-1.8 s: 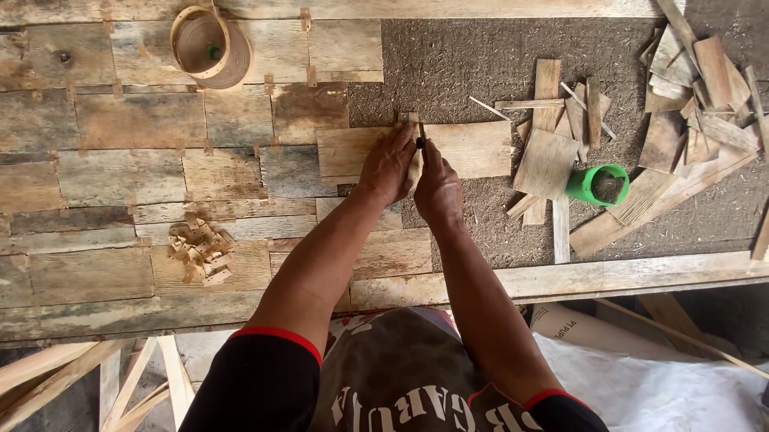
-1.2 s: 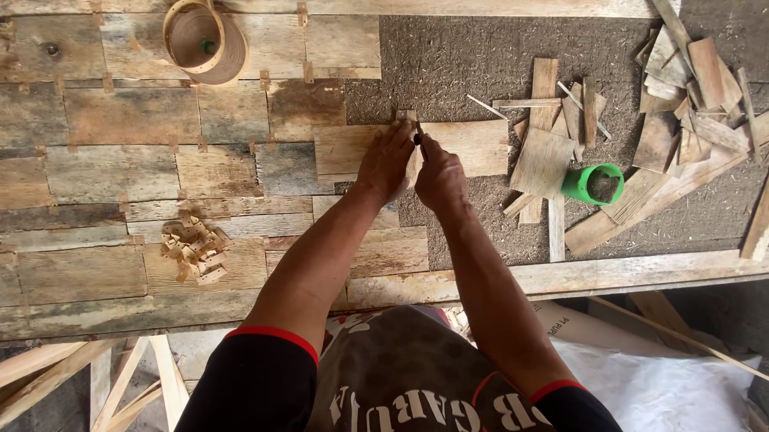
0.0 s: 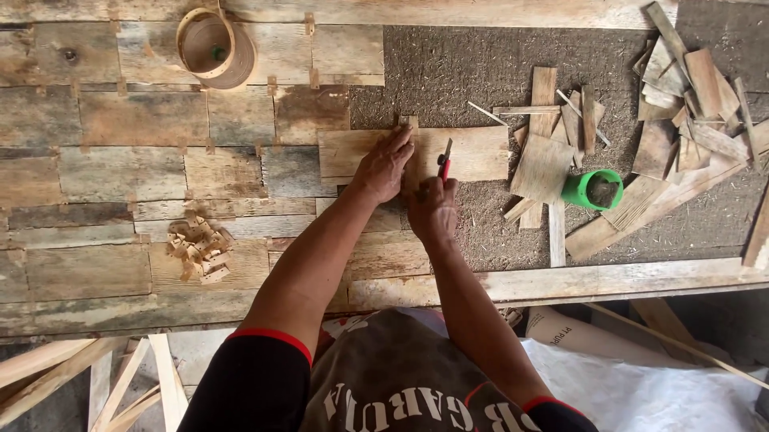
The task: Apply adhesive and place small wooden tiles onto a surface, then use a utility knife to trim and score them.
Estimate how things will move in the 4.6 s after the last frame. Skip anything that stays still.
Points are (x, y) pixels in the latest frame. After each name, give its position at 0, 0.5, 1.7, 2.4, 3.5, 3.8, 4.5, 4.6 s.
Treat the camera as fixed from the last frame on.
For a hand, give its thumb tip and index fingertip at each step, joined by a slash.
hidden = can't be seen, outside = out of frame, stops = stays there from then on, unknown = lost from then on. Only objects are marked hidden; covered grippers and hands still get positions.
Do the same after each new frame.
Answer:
red utility knife: (445, 164) (479, 170) (528, 235) stops
narrow wooden guide strip: (410, 157) (433, 154) (482, 234) stops
light wooden tile offcut: (466, 154) (466, 154) (460, 152) (439, 142) (497, 96) stops
left hand: (397, 167)/(414, 143) (376, 163)/(404, 124) (411, 169)/(410, 135) (414, 168)/(412, 133) (397, 157)/(383, 121) (313, 173)/(311, 168) (322, 181)/(319, 183) (322, 183)/(320, 184)
right hand: (415, 192)/(426, 183) (448, 187)/(450, 190) (494, 160)/(508, 144) (475, 141)/(471, 143) (428, 168)/(426, 164) (420, 175)/(421, 170) stops

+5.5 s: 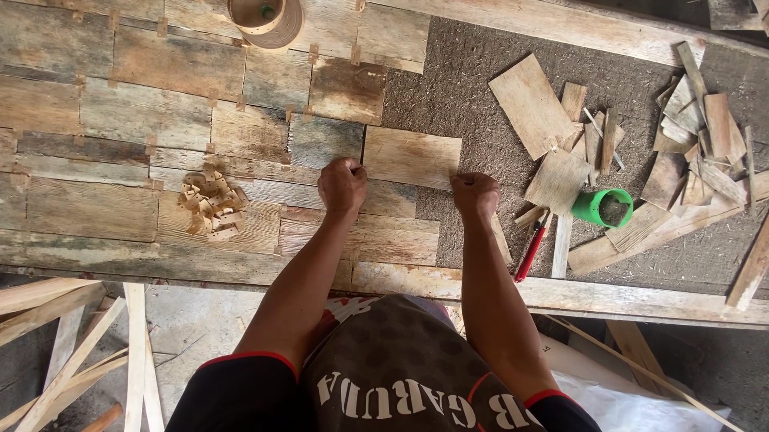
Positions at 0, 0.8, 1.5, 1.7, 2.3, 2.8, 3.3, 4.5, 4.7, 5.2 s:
green plastic cup: (604, 206) (604, 206) (604, 206) (604, 206) (604, 206) (604, 206) (604, 206) (597, 195) (596, 194) (581, 178)
left hand: (362, 169)/(360, 171) (362, 170)/(359, 169) (384, 196)/(379, 168) (386, 200)/(380, 170) (387, 202)/(375, 167) (388, 202)/(375, 169) (379, 200)/(355, 165) (311, 308)/(278, 295) (315, 317)/(296, 308) (313, 322)/(301, 317)
right hand: (454, 180)/(458, 180) (454, 180)/(457, 182) (455, 194)/(464, 187) (451, 197)/(465, 180) (454, 196)/(462, 191) (457, 196)/(461, 193) (463, 203)/(470, 193) (573, 209)/(651, 194) (578, 205)/(648, 188) (565, 196)/(633, 173)

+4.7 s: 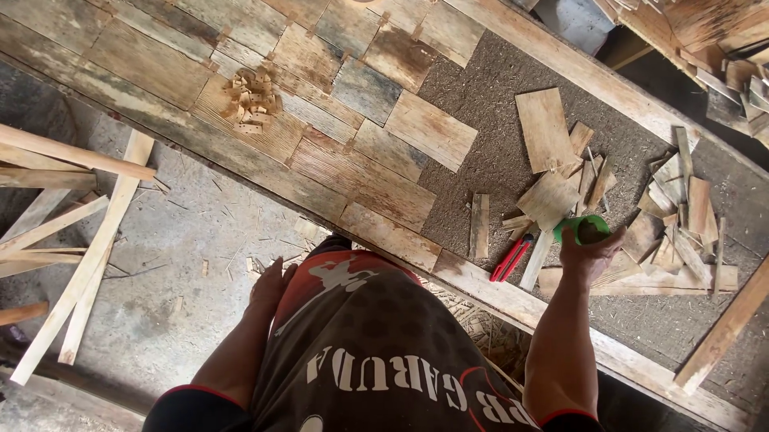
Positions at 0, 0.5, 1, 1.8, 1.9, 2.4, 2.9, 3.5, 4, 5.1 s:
green plastic cup: (584, 230) (576, 203) (519, 176) (528, 174) stops
small brown tape piece: hidden hidden hidden hidden hidden hidden (436, 191) (533, 175) (535, 176) (556, 175)
left hand: (295, 265)/(278, 255) (290, 271)/(279, 266) (285, 248)/(276, 245) (248, 132)/(245, 128) (245, 134)/(241, 131) (306, 154)/(308, 156) (430, 188)/(431, 188) (524, 177)/(522, 164) (537, 176)/(499, 165) (549, 167)/(550, 158)
right hand: (567, 231)/(631, 228) (559, 207)/(622, 196) (498, 186)/(543, 160) (466, 219)/(497, 198) (457, 221)/(490, 198) (391, 188)/(390, 186) (440, 196)/(441, 193) (539, 182)/(550, 181) (545, 181)/(561, 176) (566, 177)/(584, 172)

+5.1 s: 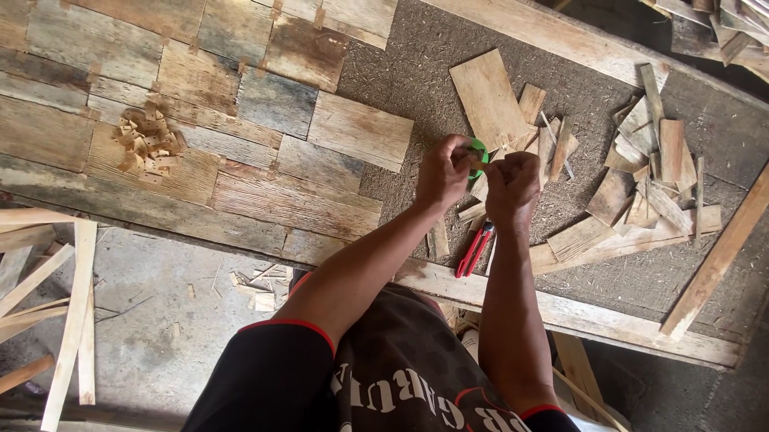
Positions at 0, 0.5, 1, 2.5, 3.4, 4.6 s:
small brown tape piece: (479, 166) (468, 168) hidden (311, 145) (308, 141) (312, 139)
left hand: (470, 158)/(471, 146) (457, 151)/(461, 149) (457, 153)/(455, 150) (279, 177)/(281, 162) (281, 177)/(285, 149) (281, 177)/(285, 147)
right hand: (491, 165)/(509, 158) (478, 166)/(496, 155) (469, 161)/(478, 161) (291, 137)/(296, 140) (286, 127)/(290, 129) (295, 123)/(304, 122)

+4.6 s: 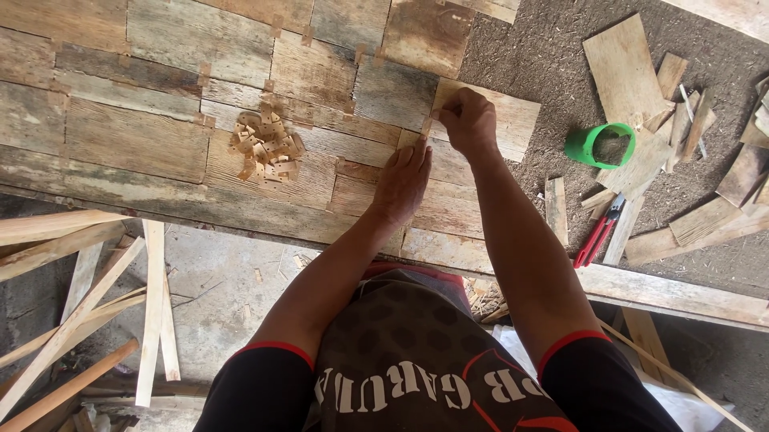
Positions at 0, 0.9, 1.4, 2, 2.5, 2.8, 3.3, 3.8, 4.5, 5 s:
left hand: (417, 174)/(426, 143) (423, 157)/(410, 119) (421, 157)/(411, 119) (414, 178)/(404, 148) (294, 193)/(296, 205) (253, 177)/(257, 175) (252, 167)/(256, 165) (244, 163)/(248, 164) (364, 197)/(366, 201) (511, 242)/(511, 235)
right hand: (433, 114)/(444, 114) (426, 115)/(448, 118) (426, 143)/(446, 113) (476, 243)/(478, 242) (486, 248)/(488, 244) (478, 246)/(481, 245) (477, 245)/(479, 245) (478, 248)/(481, 244) (482, 237)/(481, 232) (511, 228)/(504, 220)

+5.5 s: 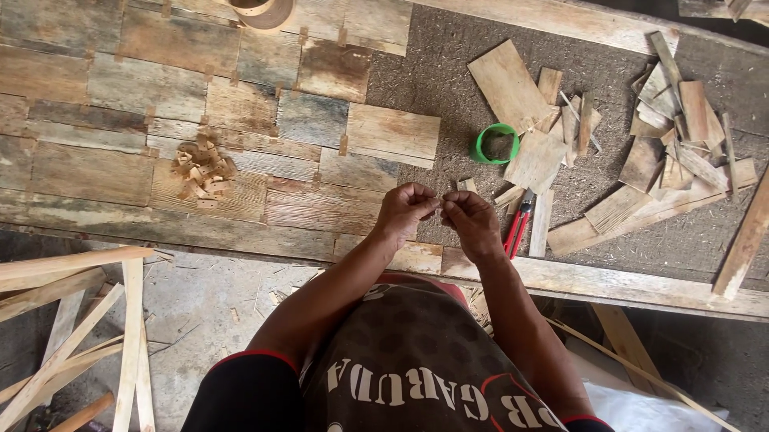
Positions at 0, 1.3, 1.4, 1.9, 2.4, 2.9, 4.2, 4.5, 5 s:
small brown tape piece: (439, 202) (509, 158) (512, 156) (516, 142) (511, 144) (527, 141) (512, 144) (513, 140) (429, 137)
left hand: (436, 201)/(432, 195) (507, 154)/(507, 148) (509, 151)/(509, 144) (503, 146)/(507, 125) (509, 139)/(471, 146) (505, 139)/(470, 147) (504, 136)/(504, 130) (503, 140)/(501, 130) (430, 134)/(421, 129)
right hand: (448, 204)/(445, 200) (515, 161)/(512, 158) (517, 159)/(515, 156) (525, 145)/(526, 135) (521, 144)/(536, 130) (536, 142)/(554, 132) (519, 142)/(527, 138) (528, 132)/(530, 133) (439, 132)/(440, 132)

